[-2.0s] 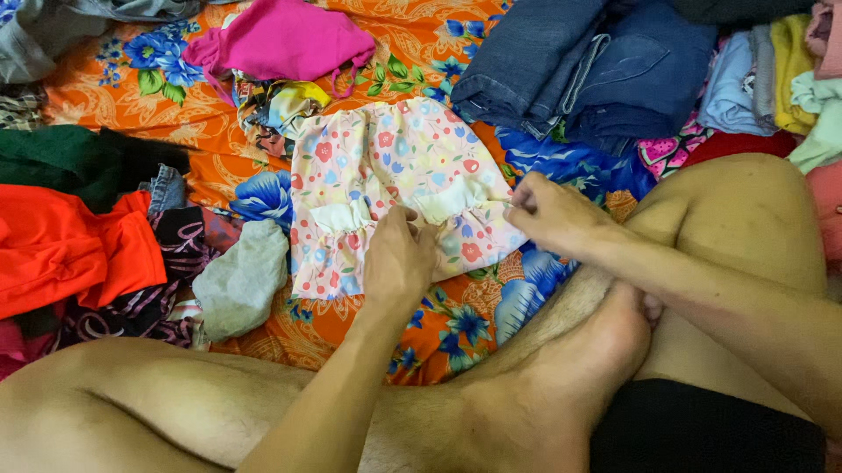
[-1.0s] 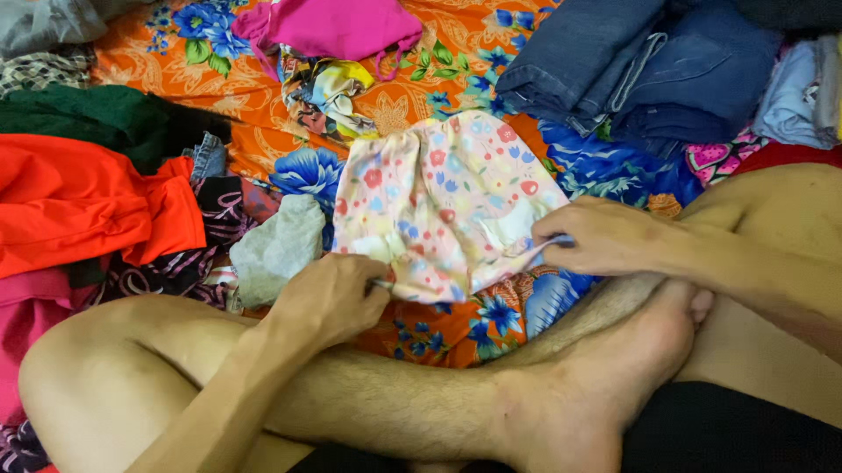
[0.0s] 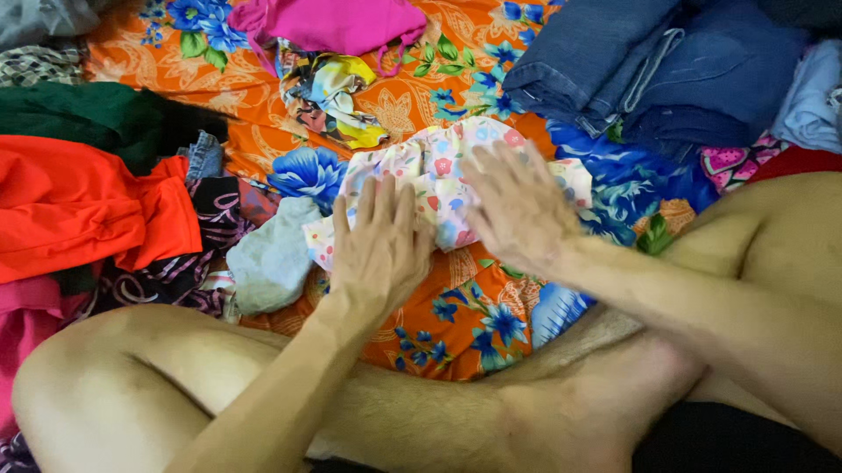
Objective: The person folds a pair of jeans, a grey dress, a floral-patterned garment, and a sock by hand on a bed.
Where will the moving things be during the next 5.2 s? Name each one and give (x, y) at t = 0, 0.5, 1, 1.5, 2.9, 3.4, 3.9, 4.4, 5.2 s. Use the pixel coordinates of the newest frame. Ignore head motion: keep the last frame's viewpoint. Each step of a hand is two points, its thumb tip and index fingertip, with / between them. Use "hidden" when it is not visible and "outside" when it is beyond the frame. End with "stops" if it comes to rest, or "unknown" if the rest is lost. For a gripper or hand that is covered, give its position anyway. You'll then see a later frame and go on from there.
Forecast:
pale pink floral garment: (445, 184) (451, 189) (447, 195) (497, 176) (477, 222) (483, 220) (483, 227) (477, 225) (462, 189)
left hand: (428, 237)/(408, 196) (455, 274)/(426, 221) (381, 242)/(356, 269) (444, 200)/(417, 183) (477, 268)/(448, 258) (472, 270)/(446, 264) (458, 261)/(430, 258) (411, 280)/(428, 234) (405, 196)/(405, 212)
right hand: (464, 214)/(461, 170) (455, 253)/(467, 201) (462, 255)/(459, 234) (478, 206)/(470, 213) (477, 212)/(502, 165) (492, 169)/(499, 172) (500, 234)/(529, 246) (525, 224)/(528, 232) (502, 168)/(498, 168)

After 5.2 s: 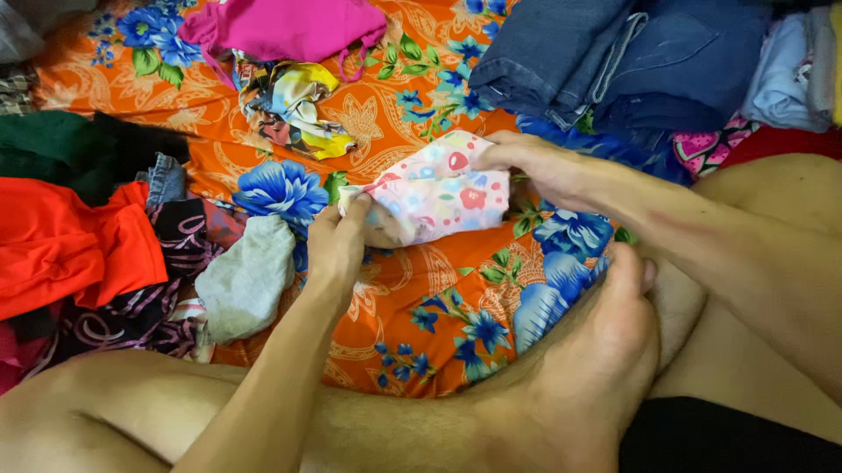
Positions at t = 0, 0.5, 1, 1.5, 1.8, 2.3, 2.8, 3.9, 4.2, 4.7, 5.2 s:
pale pink floral garment: (432, 194) (423, 195) (416, 215) (471, 167) (646, 133) outside outside hidden hidden hidden hidden
light grey sock: (246, 279) (246, 279) (246, 279) (246, 279) (246, 279) (246, 279) (246, 279) (282, 245) (355, 230) (404, 215) (427, 224)
left hand: (373, 207)/(376, 222) (371, 208)/(367, 225) (365, 209)/(360, 221) (505, 182)/(474, 187) (634, 153)/(608, 136) outside outside (314, 277)/(271, 267) (346, 196)/(374, 242) (358, 198)/(379, 202) (434, 212)/(431, 209)
right hand: (470, 171)/(467, 170) (454, 162)/(480, 176) (408, 217)/(426, 188) (468, 155)/(478, 173) (617, 101)/(592, 123) outside outside (349, 276)/(353, 253) (369, 255)/(370, 216) (433, 184)/(422, 187) (440, 176)/(441, 197)

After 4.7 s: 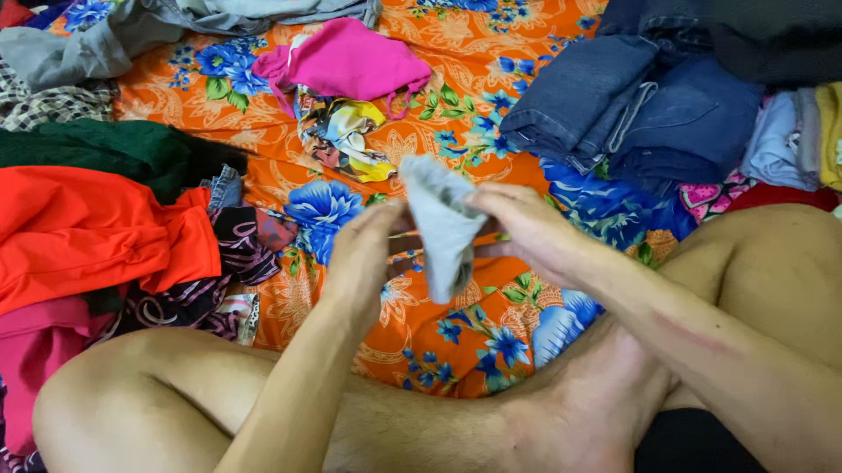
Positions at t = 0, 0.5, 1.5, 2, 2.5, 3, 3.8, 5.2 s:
light grey sock: (442, 226) (461, 234) (448, 253) (453, 253) (476, 235) (480, 242) (575, 219) hidden
left hand: (402, 211)/(417, 217) (466, 227)/(460, 227) (389, 256)/(360, 267) (421, 264)/(405, 277) (476, 305)/(482, 251) (511, 320)/(509, 298) (556, 216)/(535, 232) outside
right hand: (465, 205)/(453, 209) (472, 199)/(469, 219) (489, 245)/(506, 221) (483, 263)/(502, 261) (469, 218)/(490, 243) (445, 276)/(496, 250) (568, 179)/(545, 212) outside

